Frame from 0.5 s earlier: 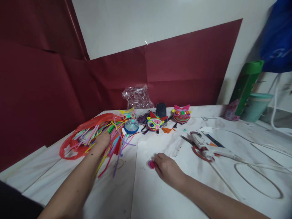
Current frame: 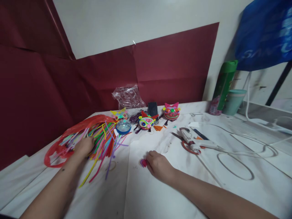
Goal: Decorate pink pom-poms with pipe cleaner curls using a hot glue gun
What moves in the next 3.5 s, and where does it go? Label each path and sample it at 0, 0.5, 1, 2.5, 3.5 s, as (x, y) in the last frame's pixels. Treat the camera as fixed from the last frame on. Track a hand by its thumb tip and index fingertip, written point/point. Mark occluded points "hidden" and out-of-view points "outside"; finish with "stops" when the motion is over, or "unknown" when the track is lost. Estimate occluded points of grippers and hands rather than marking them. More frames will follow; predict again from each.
green pipe cleaner: hidden hidden (156, 133) (170, 157) (164, 159)
yellow pipe cleaner: (103, 128) (120, 127) (142, 127) (176, 155) (176, 155)
light purple pipe cleaner: hidden hidden (112, 109) (168, 137) (168, 137)
right hand: (148, 163)/(148, 164) (148, 163)/(148, 164) (147, 154)/(143, 151) (153, 161)/(151, 164) (150, 157)/(148, 161)

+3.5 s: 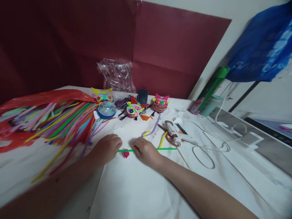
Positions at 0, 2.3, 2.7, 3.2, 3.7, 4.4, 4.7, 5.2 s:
green pipe cleaner: (148, 150) (141, 142) (142, 143) (162, 121) (210, 154) (112, 139) (96, 125) (110, 147)
yellow pipe cleaner: (160, 145) (206, 92) outside hidden hidden (101, 111) (102, 132) (102, 132)
left hand: (121, 143)/(121, 149) (121, 151)/(121, 154) (122, 145)/(121, 151) (145, 143)/(145, 147) (184, 163)/(187, 167) (91, 141)/(93, 145) (66, 139)/(70, 142) (89, 148)/(91, 149)
right hand: (133, 147)/(131, 151) (228, 89)/(222, 100) outside unknown

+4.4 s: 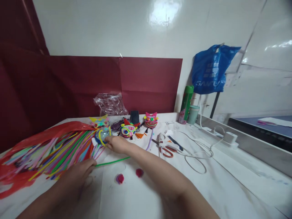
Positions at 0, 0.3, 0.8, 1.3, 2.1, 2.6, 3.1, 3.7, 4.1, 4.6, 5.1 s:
green pipe cleaner: (112, 162) (97, 151) (111, 169) (112, 175) (93, 184) (93, 184) (91, 184) (91, 186) (91, 186) (92, 185) (86, 190)
yellow pipe cleaner: (101, 137) (102, 157) stops
left hand: (94, 167)/(95, 172) (72, 169)/(75, 172) (92, 174)/(94, 176) (93, 175)/(94, 178) (114, 172)/(117, 176) (115, 174)/(118, 177) (118, 170)/(120, 174) (116, 174)/(121, 178) (116, 175)/(127, 173) (116, 175)/(127, 173) (112, 176)/(119, 176)
right hand: (108, 144)/(109, 147) (117, 161)/(117, 165) (130, 169)/(129, 174) (131, 170)/(126, 164) (130, 174)/(128, 177) (131, 169)/(128, 171) (132, 169)/(131, 173) (131, 171)/(129, 175) (134, 173)/(129, 176) (134, 175)/(129, 178) (131, 173)/(127, 175)

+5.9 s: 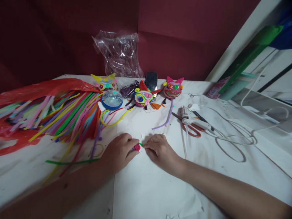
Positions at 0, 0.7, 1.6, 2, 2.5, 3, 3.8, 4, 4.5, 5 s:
green pipe cleaner: (94, 160) (92, 160) (92, 160) (92, 160) (84, 163) (90, 160) (85, 165) (95, 164) (96, 166) (96, 166)
white hot glue gun: (187, 116) (187, 116) (187, 116) (187, 116) (187, 116) (188, 117) (192, 117) (194, 117) (160, 141) (159, 141)
left hand: (137, 150)/(139, 145) (136, 150)/(135, 145) (134, 150)/(131, 147) (135, 149)/(135, 147) (134, 148)/(136, 146) (120, 142)/(128, 141) (115, 137)/(119, 136) (125, 152)/(129, 156) (129, 162)/(133, 165) (128, 157)/(134, 157)
right hand: (147, 148)/(142, 150) (145, 149)/(142, 153) (144, 148)/(138, 149) (144, 148)/(140, 151) (183, 113)/(174, 111) (194, 124)/(191, 121) unknown

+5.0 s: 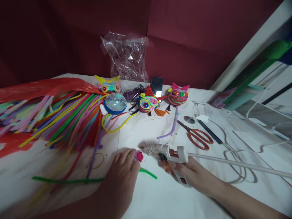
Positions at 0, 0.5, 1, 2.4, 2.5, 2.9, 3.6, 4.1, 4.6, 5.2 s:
white hot glue gun: (168, 154) (165, 155) (165, 156) (166, 157) (165, 157) (166, 157) (169, 158) (172, 156) (173, 154) (180, 158)
right hand: (168, 161)/(168, 171) (165, 164)/(166, 172) (166, 164)/(165, 172) (167, 166)/(167, 174) (167, 167)/(165, 173) (167, 166)/(167, 173) (169, 166)/(173, 176) (173, 164)/(173, 175) (172, 161)/(172, 173) (181, 169)/(179, 179)

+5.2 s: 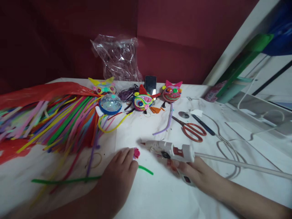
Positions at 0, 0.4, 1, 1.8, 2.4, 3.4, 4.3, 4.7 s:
white hot glue gun: (172, 151) (171, 157) (171, 160) (171, 160) (171, 160) (172, 161) (177, 155) (191, 135)
right hand: (173, 161)/(173, 171) (173, 167)/(169, 172) (174, 169)/(166, 169) (173, 172)/(159, 156) (173, 171)/(161, 162) (173, 172)/(163, 167) (178, 164)/(175, 174) (189, 145)/(183, 140)

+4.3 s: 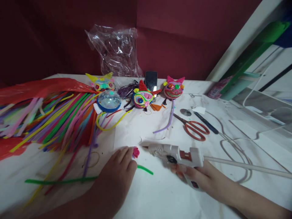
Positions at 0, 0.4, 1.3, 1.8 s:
green pipe cleaner: (89, 179) (89, 179) (82, 172) (85, 172)
white hot glue gun: (178, 155) (194, 134) stops
left hand: (128, 165)/(133, 166) (126, 166)/(133, 166) (125, 152)/(128, 155) (124, 147)/(124, 149)
right hand: (179, 165)/(176, 175) (190, 144)/(184, 139) (149, 158)/(143, 159) (140, 149)/(144, 152)

